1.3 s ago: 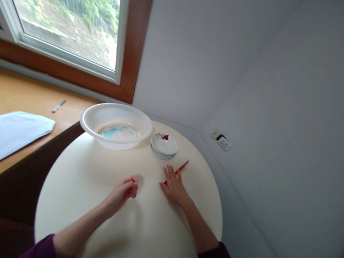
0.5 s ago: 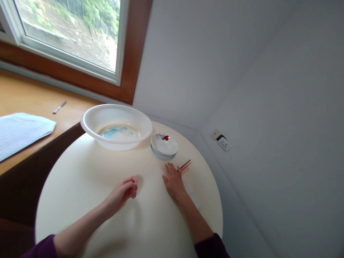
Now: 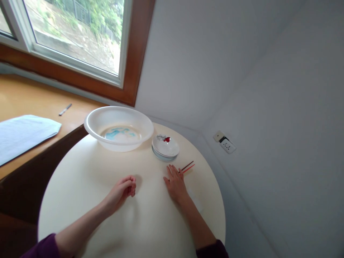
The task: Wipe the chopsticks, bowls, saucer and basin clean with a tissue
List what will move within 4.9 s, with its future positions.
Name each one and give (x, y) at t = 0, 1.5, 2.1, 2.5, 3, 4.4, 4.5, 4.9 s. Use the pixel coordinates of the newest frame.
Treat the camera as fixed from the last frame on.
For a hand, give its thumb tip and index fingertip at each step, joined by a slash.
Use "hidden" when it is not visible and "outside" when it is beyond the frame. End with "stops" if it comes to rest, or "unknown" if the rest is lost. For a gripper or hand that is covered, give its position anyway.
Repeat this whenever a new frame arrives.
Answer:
left hand: (137, 183)/(134, 184) (123, 208)/(133, 185) stops

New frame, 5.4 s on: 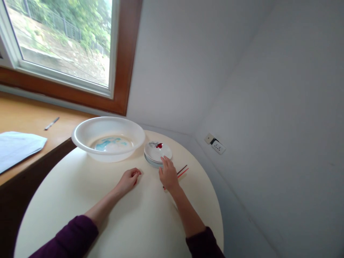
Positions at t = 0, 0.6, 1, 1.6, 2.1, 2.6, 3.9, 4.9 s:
bunch of coloured chopsticks: (179, 174) (179, 174) (179, 174) (179, 174) (179, 174) (179, 174) (174, 180) (176, 183)
stack of white bowls with red flower: (158, 151) (158, 151) (159, 151) (180, 146) (182, 152) stops
right hand: (161, 168)/(160, 158) (155, 163)/(156, 162) (158, 163)/(157, 164) (177, 155)/(178, 156) (179, 160)/(180, 161) (181, 162)/(180, 156) (176, 188)/(173, 178) (175, 186)/(175, 182)

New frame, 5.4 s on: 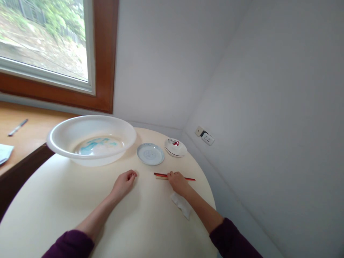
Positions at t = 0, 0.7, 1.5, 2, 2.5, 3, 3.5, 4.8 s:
bunch of coloured chopsticks: (172, 177) (171, 177) (171, 177) (173, 177) (171, 176) (178, 177) (171, 165) (157, 151)
right hand: (172, 180)/(169, 177) (172, 176)/(169, 176) (172, 179)/(169, 178) (172, 179)/(170, 178) (172, 178)/(170, 177) (173, 179)/(171, 177) (171, 168)/(169, 169) (152, 153)/(154, 151)

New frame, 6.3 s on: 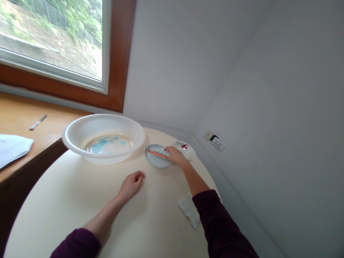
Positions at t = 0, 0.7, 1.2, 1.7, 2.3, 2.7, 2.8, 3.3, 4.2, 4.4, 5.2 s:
white tissue: (189, 209) (189, 209) (189, 207) (195, 196) (144, 116) (108, 149) (108, 149) (108, 149) hidden hidden hidden
left hand: (141, 177)/(144, 179) (141, 177)/(144, 180) (141, 177)/(144, 180) (141, 177)/(144, 180) (140, 177)/(144, 180) (141, 177)/(144, 179) (141, 177)/(144, 179) (141, 177)/(144, 180) (152, 182)/(154, 171) (158, 181)/(161, 170) (154, 170)/(158, 162)
right hand: (167, 157)/(165, 151) (205, 197)/(199, 197) (195, 215)/(191, 210) (200, 200)/(198, 202) (145, 124)/(145, 118) (146, 135)/(143, 133) (152, 138)/(149, 138) (180, 162)/(175, 164) (186, 186)/(182, 186) stops

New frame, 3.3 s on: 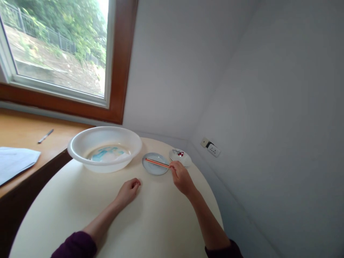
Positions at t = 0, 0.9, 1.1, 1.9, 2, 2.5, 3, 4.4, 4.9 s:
left hand: (138, 184)/(140, 187) (148, 188)/(151, 178) (155, 188)/(157, 177) (151, 177)/(155, 169) (150, 178)/(154, 170) unknown
right hand: (172, 167)/(168, 169) (181, 192)/(177, 192) (181, 191)/(178, 192) (183, 193)/(179, 193) (183, 192)/(179, 193) (167, 211)/(165, 194) (165, 213)/(162, 197) stops

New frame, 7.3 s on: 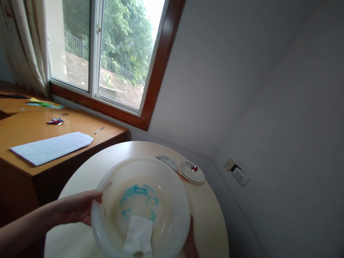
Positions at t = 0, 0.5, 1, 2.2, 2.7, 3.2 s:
white tissue: (139, 235) (137, 234) (140, 249) (163, 186) (156, 213) outside
white plastic basin with blue print: (141, 208) (139, 210) (150, 212) (156, 217) (152, 222) (154, 223)
left hand: (105, 201)/(110, 206) (104, 199)/(110, 201) (110, 206)/(128, 194) (118, 212)/(140, 188) (115, 211)/(136, 187) (121, 210)/(140, 185)

